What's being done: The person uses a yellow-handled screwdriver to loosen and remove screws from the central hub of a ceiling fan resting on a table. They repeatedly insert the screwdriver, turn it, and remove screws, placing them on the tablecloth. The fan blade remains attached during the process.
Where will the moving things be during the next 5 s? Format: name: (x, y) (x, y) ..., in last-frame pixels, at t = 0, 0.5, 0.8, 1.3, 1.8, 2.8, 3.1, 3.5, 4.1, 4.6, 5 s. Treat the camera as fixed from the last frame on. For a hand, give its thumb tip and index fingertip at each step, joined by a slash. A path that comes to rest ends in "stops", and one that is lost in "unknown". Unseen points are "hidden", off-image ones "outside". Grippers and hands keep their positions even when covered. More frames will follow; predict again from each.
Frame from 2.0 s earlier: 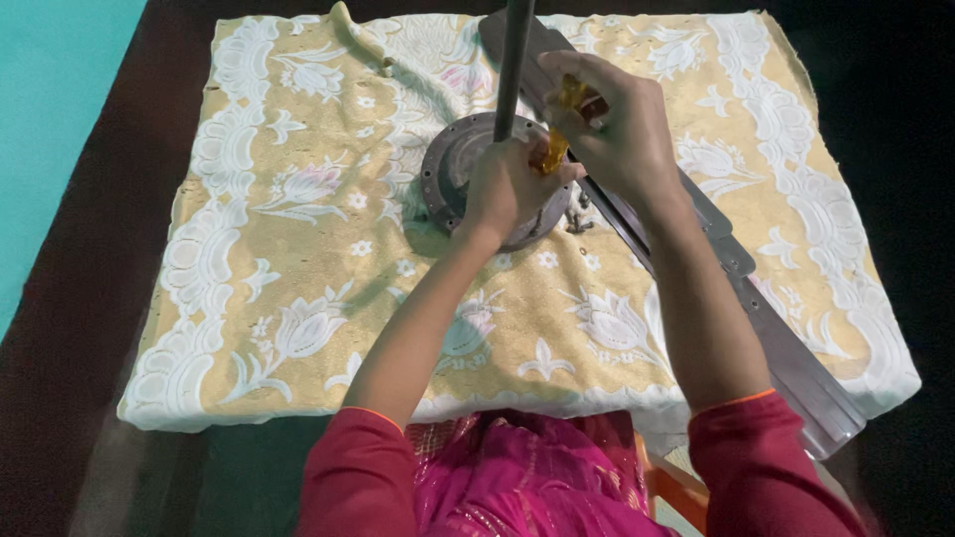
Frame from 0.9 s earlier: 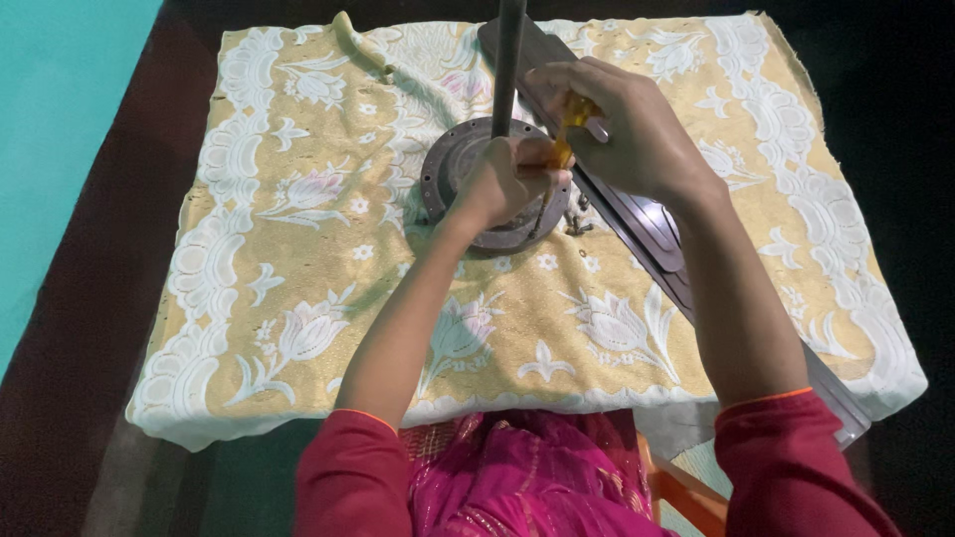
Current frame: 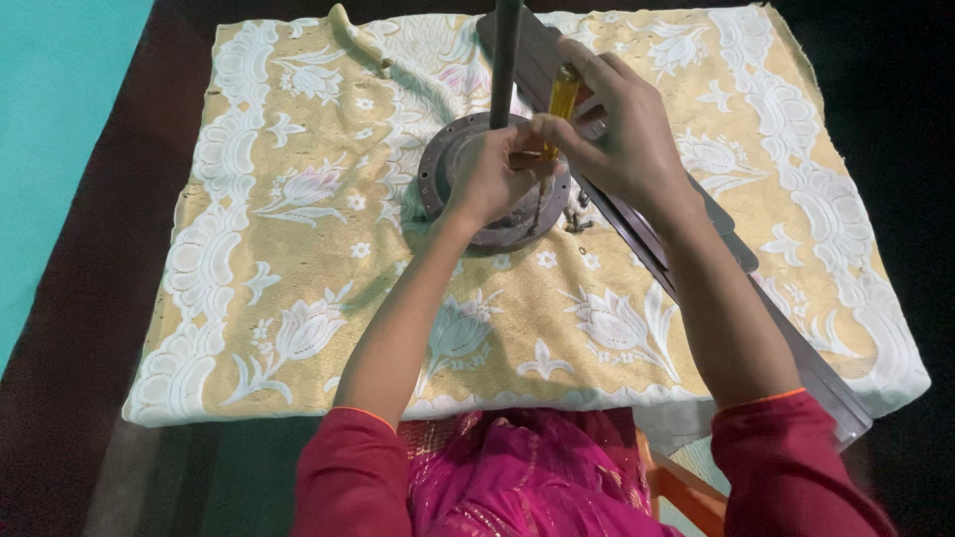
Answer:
left hand: (559, 167)/(554, 157) (579, 177)/(555, 145) (559, 161)/(550, 154) (578, 178)/(565, 162) (582, 184)/(560, 164) (572, 170)/(562, 160) (571, 171)/(545, 162) (568, 168)/(551, 159) (571, 175)/(562, 160) (555, 172)/(567, 144) (568, 168)/(548, 155)
right hand: (543, 125)/(565, 44) (559, 113)/(558, 42) (542, 105)/(556, 60) (564, 128)/(546, 55) (574, 130)/(568, 78) (560, 136)/(547, 59) (553, 133)/(558, 48) (550, 130)/(566, 45) (550, 136)/(571, 38) (563, 140)/(559, 38) (555, 118)/(551, 67)

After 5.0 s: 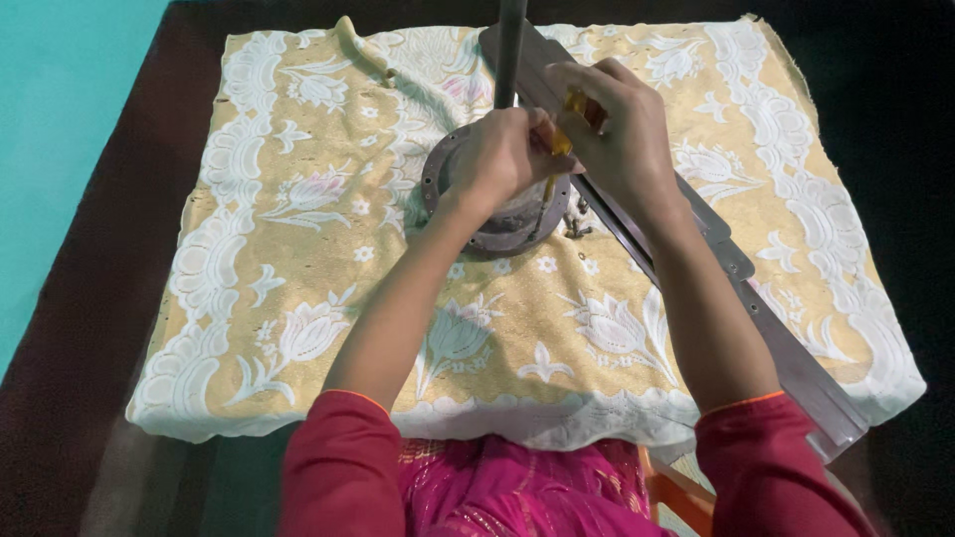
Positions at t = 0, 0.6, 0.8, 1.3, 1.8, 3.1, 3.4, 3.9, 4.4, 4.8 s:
yellow-handled screwdriver: (558, 151) (543, 151) (549, 155) (544, 154) (553, 157) (544, 157) (550, 156) (539, 152) (544, 152) (556, 153)
left hand: (570, 168)/(551, 156) (570, 170)/(528, 170) (571, 167)/(566, 154) (564, 162)/(550, 151) (578, 170)/(565, 149) (547, 161)/(534, 169) (573, 170)/(560, 154) (571, 168)/(528, 158) (561, 149)/(542, 161) (564, 174)/(553, 171)
right hand: (558, 118)/(554, 68) (547, 139)/(548, 88) (559, 137)/(550, 62) (559, 127)/(544, 68) (568, 118)/(559, 54) (536, 137)/(557, 61) (554, 121)/(554, 60) (548, 134)/(548, 58) (539, 127)/(556, 79) (552, 122)/(564, 50)

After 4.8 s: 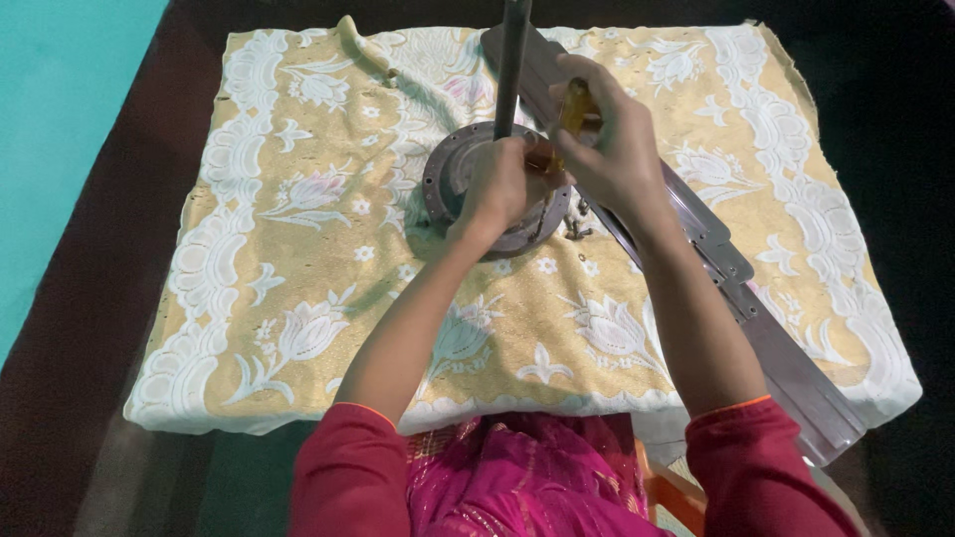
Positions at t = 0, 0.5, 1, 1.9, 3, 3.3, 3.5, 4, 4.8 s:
left hand: (564, 178)/(552, 176) (556, 167)/(554, 147) (559, 172)/(560, 154) (568, 169)/(562, 147) (565, 167)/(556, 149) (567, 173)/(552, 176) (579, 190)/(566, 171) (580, 195)/(550, 188) (567, 187)/(550, 182)
right hand: (553, 128)/(565, 56) (555, 113)/(559, 62) (553, 110)/(565, 75) (559, 110)/(573, 76) (559, 116)/(565, 92) (543, 122)/(565, 76) (557, 124)/(552, 65) (554, 122)/(588, 47) (566, 122)/(568, 41)

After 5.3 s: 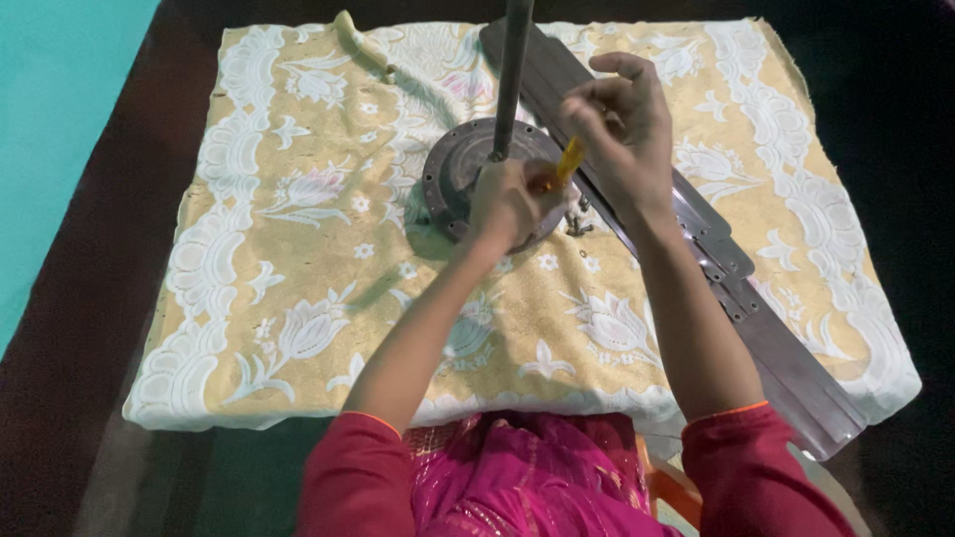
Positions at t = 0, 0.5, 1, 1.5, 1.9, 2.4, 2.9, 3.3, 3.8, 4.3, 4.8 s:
yellow-handled screwdriver: (566, 169) (512, 192) (518, 199) (540, 195) (555, 194) (542, 197) (538, 194) (562, 182) (572, 153) (645, 160) (640, 234)
round fan motor hub with downrod: (495, 183) (495, 183) (495, 183) (495, 183) (495, 183) (495, 183) (495, 183) (495, 183) (516, 171) (522, 182) (503, 178)
small dark screw: (535, 228) (534, 228) (536, 225) (571, 217) (581, 228) hidden hidden hidden hidden hidden hidden
left hand: (568, 192)/(561, 190) (519, 210)/(511, 203) (523, 216)/(513, 207) (548, 209)/(537, 202) (563, 210)/(557, 208) (546, 183)/(541, 182) (545, 198)/(547, 184) (482, 160)/(483, 146) (457, 166)/(457, 143) (462, 171)/(457, 147) (511, 194)/(472, 148)
right hand: (582, 103)/(602, 70) (537, 229)/(538, 218) (547, 225)/(537, 212) (577, 220)/(573, 213) (587, 227)/(589, 219) (558, 204)/(551, 184) (538, 213)/(532, 197) (576, 167)/(570, 159) (566, 167)/(574, 159) (651, 139)/(654, 137) (631, 231)/(649, 234)

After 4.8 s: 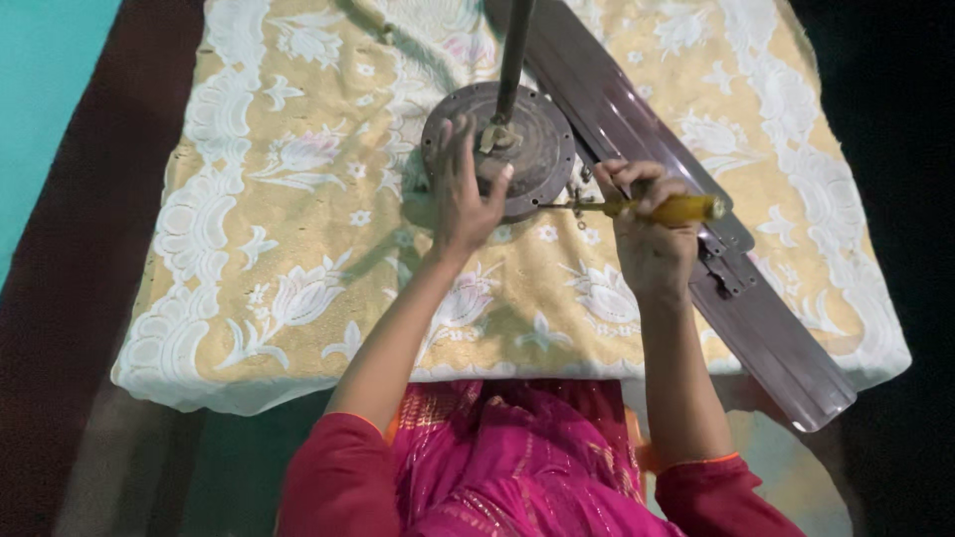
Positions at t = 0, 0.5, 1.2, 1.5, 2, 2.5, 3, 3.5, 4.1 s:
yellow-handled screwdriver: (634, 209) (536, 231) (563, 227) (580, 266) (590, 282) (594, 281) (586, 288) (575, 289) (569, 292)
left hand: (506, 168)/(466, 119) (517, 180)/(501, 149) (514, 180)/(510, 162) (525, 150)/(474, 98) (533, 166)/(499, 108) (532, 170)/(500, 110) (539, 159)/(512, 109) (531, 128)/(514, 111) (530, 127)/(511, 117)
right hand: (626, 205)/(643, 208) (539, 244)/(516, 233) (568, 251)/(562, 211) (585, 288)/(577, 253) (603, 296)/(586, 275) (606, 295)/(590, 272) (596, 300)/(581, 279) (583, 305)/(570, 278) (575, 307)/(565, 280)

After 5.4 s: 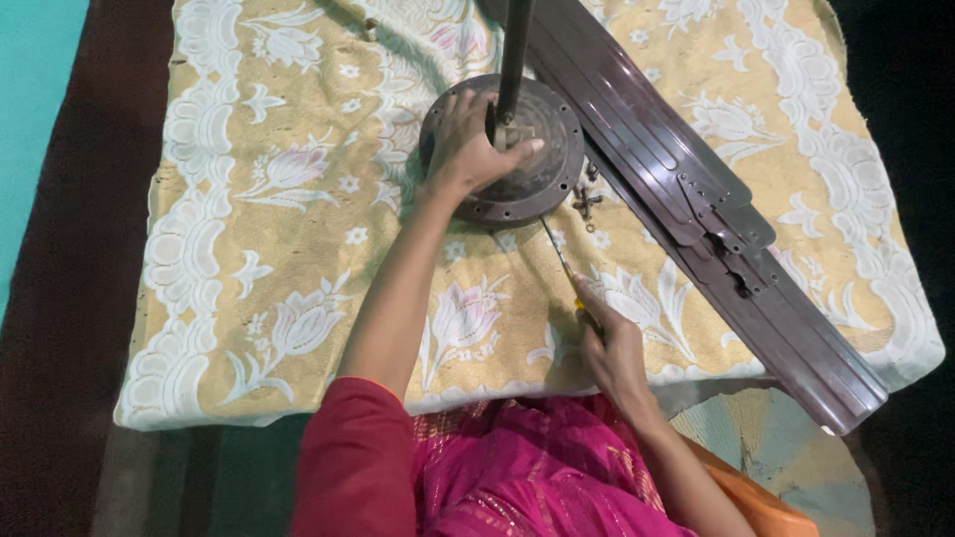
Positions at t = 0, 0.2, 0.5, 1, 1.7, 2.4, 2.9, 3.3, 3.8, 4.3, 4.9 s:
yellow-handled screwdriver: (576, 294) (575, 286) (571, 287) (572, 287) (578, 283) (577, 274) (572, 277) (576, 257) (549, 278) (562, 282) (553, 270)
left hand: (543, 144)/(500, 85) (527, 127)/(495, 108) (512, 118)/(491, 105) (525, 226)/(519, 191) (498, 136)/(456, 94) (527, 58)/(508, 103) (523, 59)/(499, 98) (526, 71)/(507, 92) (521, 64)/(511, 109) (499, 105)/(465, 67) (426, 182)/(435, 174)
right hand: (587, 325)/(577, 287) (577, 303)/(578, 266) (580, 310)/(576, 272) (578, 309)/(575, 273) (585, 316)/(578, 270) (588, 279)/(579, 251) (579, 286)/(563, 265) (584, 283)/(577, 255) (551, 295)/(546, 269) (569, 285)/(557, 265) (556, 280)/(553, 263)

